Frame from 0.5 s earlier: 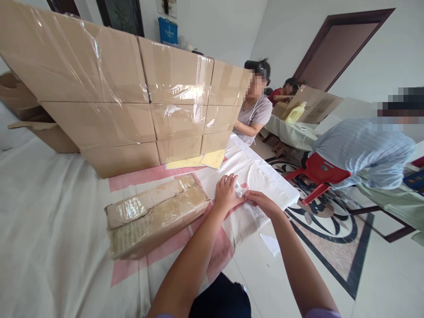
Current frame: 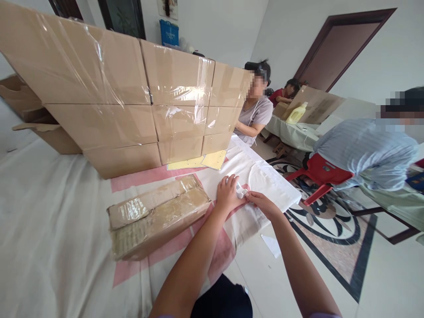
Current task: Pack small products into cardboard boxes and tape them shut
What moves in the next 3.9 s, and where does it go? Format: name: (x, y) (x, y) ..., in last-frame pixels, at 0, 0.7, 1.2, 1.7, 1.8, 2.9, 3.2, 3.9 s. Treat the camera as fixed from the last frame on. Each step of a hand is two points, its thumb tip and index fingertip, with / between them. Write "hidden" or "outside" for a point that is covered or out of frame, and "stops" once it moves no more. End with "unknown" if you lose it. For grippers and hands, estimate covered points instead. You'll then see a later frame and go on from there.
strip of clear tape: hidden (247, 195) (238, 220) (233, 240) (231, 240) (189, 213) (173, 200) (164, 198)
left hand: (244, 196)/(239, 177) (245, 198)/(240, 177) (240, 222)/(238, 222) (231, 240)/(233, 247) (229, 240)/(231, 247) (141, 221)/(141, 218) (124, 215)/(123, 204) (130, 206)/(121, 192)
right hand: (245, 194)/(246, 200) (248, 196)/(250, 203) (238, 227)/(237, 231) (233, 245)/(234, 251) (232, 245)/(234, 252) (226, 214)/(225, 216) (214, 204)/(212, 186) (189, 217)/(193, 180)

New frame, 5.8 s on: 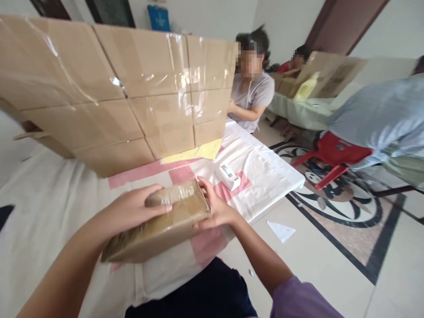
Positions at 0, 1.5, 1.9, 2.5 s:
worn taped cardboard box: (159, 223) (238, 125) stops
cardboard box with small holes: (50, 144) (50, 144) (50, 144) (56, 125)
small dark product: hidden hidden (61, 155) (79, 140)
left hand: (171, 205)/(166, 191) (170, 182)/(170, 185) (90, 178)/(93, 174) (78, 141)/(39, 138)
right hand: (198, 235)/(198, 178) (216, 153)/(221, 150) unknown

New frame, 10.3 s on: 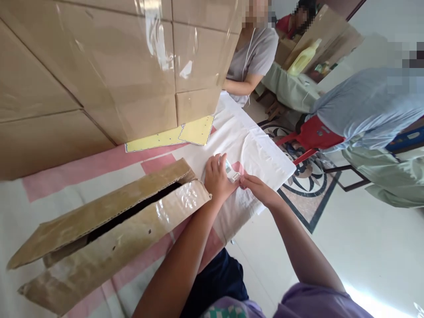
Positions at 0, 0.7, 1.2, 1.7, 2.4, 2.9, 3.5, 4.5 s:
cardboard box with small holes: (113, 237) (113, 237) (113, 237) (113, 237) (113, 237) (150, 226) (147, 213) (138, 238)
strip of clear tape: hidden hidden (239, 184) (254, 203) (179, 232) (140, 204) (142, 201) hidden
left hand: (236, 175)/(226, 154) (239, 176)/(229, 156) (233, 176)/(226, 156) (255, 206)/(254, 201) outside/(125, 311) (75, 246)/(62, 272) (99, 236)/(82, 253) (113, 243)/(83, 203)
right hand: (239, 178)/(240, 186) (238, 181)/(241, 188) (235, 187)/(241, 193) (255, 206)/(247, 206) (230, 215)/(220, 195) (186, 183)/(174, 177) (183, 183)/(171, 178) (187, 190)/(176, 181)

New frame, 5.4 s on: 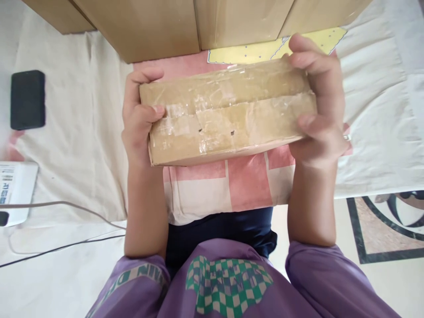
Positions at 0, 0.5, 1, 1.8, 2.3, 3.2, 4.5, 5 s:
cardboard box with small holes: (229, 115) (230, 163) outside outside outside stops
cardboard box with torn flaps: (60, 13) (60, 13) (60, 13) (60, 13) (60, 13) outside (211, 110) (215, 108)
purple tissue pack: hidden hidden hidden hidden outside outside (286, 187) (274, 190)
left hand: (165, 116)/(158, 79) (136, 107)/(179, 100) (199, 123)/(220, 131) (198, 103)/(196, 126) (60, 21)/outside outside (193, 182)/(151, 117) (188, 182)/(151, 116)
right hand: (299, 113)/(285, 70) (274, 210)/(309, 134) outside outside (34, 34)/outside outside (292, 181)/(258, 172) (282, 210)/(249, 178)

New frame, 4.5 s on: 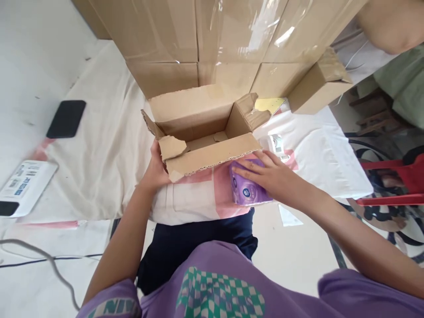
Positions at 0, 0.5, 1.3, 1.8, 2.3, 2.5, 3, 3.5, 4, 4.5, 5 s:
cardboard box with torn flaps: (204, 134) (205, 132) (212, 153) (211, 149) (211, 146) (211, 143) (210, 129) (213, 132) (214, 140) (209, 142) (209, 142)
purple tissue pack: (250, 183) (246, 188) (217, 143) (203, 151) (213, 150) (213, 150) (213, 150) (213, 150) (213, 150) (213, 150) hidden
left hand: (188, 181)/(165, 135) (185, 179)/(166, 134) (185, 183)/(173, 138) (185, 183)/(171, 137) (183, 186)/(162, 133) (179, 179)/(159, 129) (178, 148)/(166, 117) (175, 148)/(178, 127) (181, 150)/(189, 136) (188, 167)/(192, 153) (292, 166)/(299, 138)
right hand: (254, 180)/(232, 171) (251, 202)/(228, 179) (201, 160)/(196, 125) (194, 163)/(193, 141) unknown

